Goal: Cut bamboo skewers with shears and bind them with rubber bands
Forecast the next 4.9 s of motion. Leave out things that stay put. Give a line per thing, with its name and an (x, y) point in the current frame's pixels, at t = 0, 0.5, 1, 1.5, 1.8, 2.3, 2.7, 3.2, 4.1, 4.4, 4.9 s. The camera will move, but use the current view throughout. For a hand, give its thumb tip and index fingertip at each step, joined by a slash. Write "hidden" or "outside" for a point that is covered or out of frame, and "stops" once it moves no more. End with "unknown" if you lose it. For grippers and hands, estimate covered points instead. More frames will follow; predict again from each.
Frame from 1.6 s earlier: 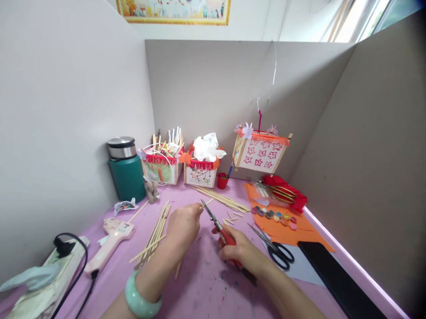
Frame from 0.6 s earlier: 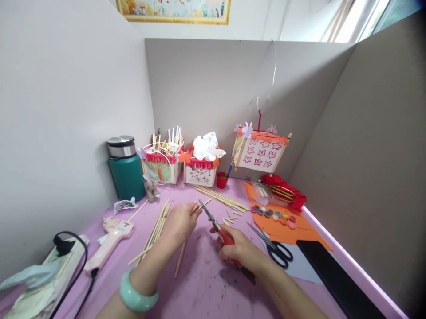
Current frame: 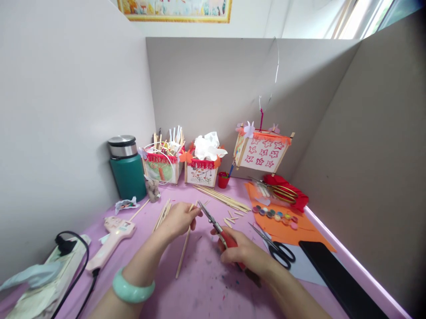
red-handled shears: (222, 234) (223, 232) (221, 232) (226, 232) (227, 232) (233, 230) (232, 235) (221, 236) stops
small bunch of bamboo skewers: (175, 225) (169, 233) (174, 225) (175, 223) stops
left hand: (201, 207)/(202, 217) (201, 209)/(198, 222) (200, 207)/(199, 220) (204, 205)/(201, 219) (203, 206)/(201, 217) (199, 200)/(196, 211) (201, 203)/(201, 210) (203, 201)/(203, 207) (205, 204)/(204, 209) (204, 203)/(203, 209) (202, 202)/(201, 206)
right hand: (223, 260)/(216, 240) (222, 255)/(213, 235) (223, 259)/(212, 237) (226, 255)/(217, 236) (228, 256)/(217, 235) (236, 229)/(220, 227) (234, 224)/(221, 225) (218, 257)/(211, 229) (227, 260)/(214, 229) (227, 256)/(214, 233) (228, 256)/(215, 227)

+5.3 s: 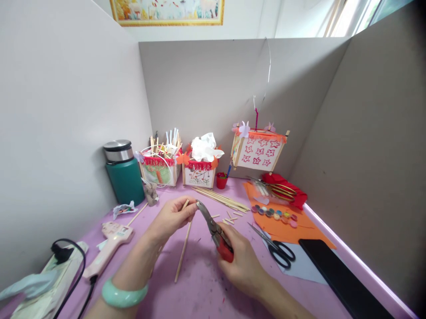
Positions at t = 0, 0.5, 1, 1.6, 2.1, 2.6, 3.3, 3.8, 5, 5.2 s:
red-handled shears: (218, 237) (225, 228) (224, 230) (222, 231) (223, 229) (235, 225) (235, 224) (233, 225) stops
small bunch of bamboo skewers: (170, 225) (165, 232) (175, 231) (179, 236) (172, 229) (182, 217) (186, 221) (190, 222) (192, 224) (195, 223)
single bamboo skewer: (185, 245) (185, 245) (185, 245) (186, 252) (200, 238) (194, 225) (192, 208) (194, 217) (192, 222) (197, 222)
left hand: (199, 203)/(199, 208) (186, 196)/(187, 203) (190, 229)/(191, 226) (192, 232)/(192, 228) (192, 223)/(196, 220) (207, 206)/(205, 206) (195, 190)/(196, 189) (198, 198)/(204, 194) (201, 204)/(201, 202) (206, 206)/(205, 204)
right hand: (224, 258)/(211, 232) (225, 245)/(220, 219) (226, 246)/(220, 221) (225, 248)/(218, 222) (225, 247)/(220, 222) (226, 237)/(228, 214) (226, 236)/(228, 214) (225, 238)/(226, 214) (224, 241)/(224, 215) (223, 242)/(224, 215)

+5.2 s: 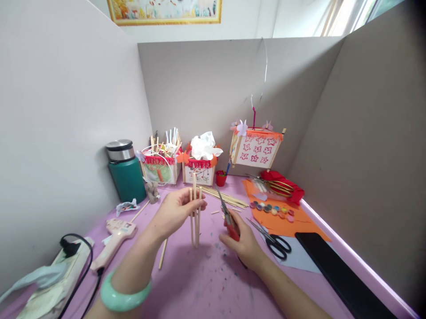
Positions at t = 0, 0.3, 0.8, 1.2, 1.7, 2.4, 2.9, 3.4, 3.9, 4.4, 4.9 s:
red-handled shears: (230, 222) (230, 221) (229, 222) (221, 223) (209, 230) (209, 229) (248, 207) (239, 208) (237, 208) (237, 211) (235, 219)
small bunch of bamboo skewers: (196, 216) (198, 217) (198, 217) (198, 216) (196, 218) (193, 219) (194, 219) (194, 221) (193, 222) (194, 224) (175, 217)
single bamboo skewer: (196, 210) (198, 211) (200, 211) (199, 211) (198, 212) (196, 213) (197, 213) (197, 216) (197, 218) (198, 219) (180, 212)
left hand: (205, 201)/(204, 199) (207, 203)/(209, 199) (209, 203)/(209, 199) (207, 202)/(208, 199) (207, 204)/(206, 202) (203, 206)/(206, 205) (206, 208)/(209, 207) (206, 209)/(209, 208) (207, 209)/(210, 208) (208, 210)/(210, 210) (204, 198)/(206, 203)
right hand: (222, 235)/(223, 210) (223, 235)/(223, 210) (224, 236)/(222, 210) (215, 239)/(220, 216) (203, 245)/(210, 224) (205, 243)/(210, 224) (246, 227)/(236, 197) (245, 229)/(231, 200) (246, 225)/(232, 202) (258, 225)/(238, 210) (237, 240)/(224, 215)

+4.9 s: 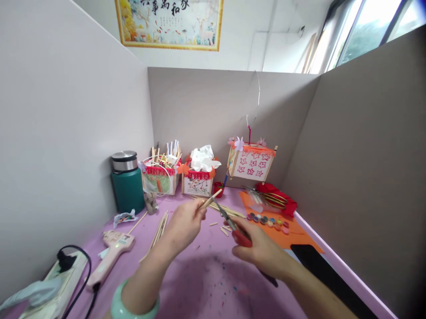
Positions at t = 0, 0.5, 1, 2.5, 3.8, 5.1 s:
red-handled shears: (235, 229) (223, 239) stops
small bunch of bamboo skewers: (178, 227) (166, 236) (168, 240) (168, 242) (165, 241) (171, 239)
single bamboo skewer: (183, 222) (169, 238) (170, 240) (171, 241) (168, 241) (172, 241)
left hand: (206, 209)/(207, 213) (198, 218)/(198, 221) (201, 217)/(199, 228) (200, 217)/(195, 230) (198, 220)/(195, 231) (199, 220)/(198, 233)
right hand: (238, 249)/(224, 225) (222, 262)/(214, 243) stops

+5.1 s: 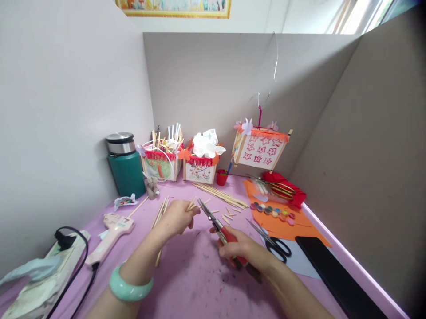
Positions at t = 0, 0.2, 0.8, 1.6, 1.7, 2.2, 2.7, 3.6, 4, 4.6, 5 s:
red-handled shears: (222, 230) (222, 231) (222, 230) (220, 231) (221, 230) (220, 234) (231, 231) (240, 236) (232, 230) (222, 235) (223, 233)
small bunch of bamboo skewers: (170, 225) (168, 227) (166, 231) (163, 232) (164, 231) (167, 228) (162, 225) (167, 219) (166, 219) (171, 218) (172, 217)
single bamboo skewer: (170, 228) (169, 230) (168, 230) (165, 230) (166, 230) (167, 230) (164, 224) (166, 220) (166, 220) (172, 217) (173, 217)
left hand: (199, 208)/(198, 221) (199, 207)/(195, 224) (199, 207)/(196, 221) (198, 209)/(196, 219) (198, 208)/(196, 220) (199, 206)/(198, 219) (201, 207)/(196, 217) (200, 199)/(200, 205) (199, 197)/(198, 205) (203, 201)/(203, 205) (203, 201)/(203, 205)
right hand: (223, 253)/(212, 233) (224, 258)/(212, 234) (220, 250)/(212, 233) (219, 252)/(211, 234) (220, 252)/(211, 234) (222, 260)/(211, 238) (228, 249)/(218, 231) (238, 222)/(226, 227) (228, 235)/(216, 225) (226, 257)/(215, 226) (227, 255)/(214, 230)

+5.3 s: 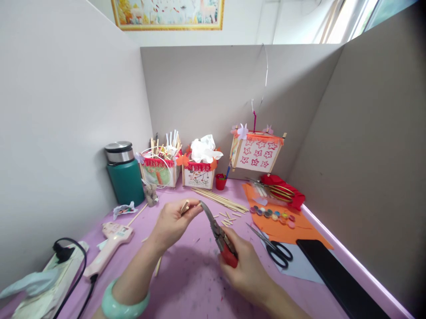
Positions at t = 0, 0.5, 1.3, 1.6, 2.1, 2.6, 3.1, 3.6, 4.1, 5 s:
red-handled shears: (221, 239) (246, 226) (268, 229) (267, 228) (262, 231) (262, 231) (262, 231) (261, 232) (260, 232) (255, 240)
small bunch of bamboo skewers: (169, 225) (161, 222) (160, 233) stops
single bamboo skewer: (171, 224) (163, 219) hidden hidden hidden hidden hidden hidden hidden hidden
short bamboo offcuts: (227, 218) (227, 218) (243, 214) (243, 217) (242, 220) (239, 222) (237, 226) (237, 228) (205, 266) hidden
left hand: (201, 207)/(201, 212) (174, 201)/(171, 197) (232, 215)/(230, 213) (244, 219)/(238, 214) (238, 220)/(231, 215) (231, 221)/(232, 221) (228, 225)/(223, 224) (228, 239)/(223, 234) (235, 230)/(231, 225) outside
right hand: (227, 262)/(214, 236) (239, 240)/(237, 220) (256, 236)/(259, 216) (256, 236)/(258, 216) (252, 239)/(253, 218) (253, 238)/(254, 218) (252, 240)/(254, 219) (251, 240)/(253, 220) (251, 240)/(253, 219) (243, 246)/(247, 225)

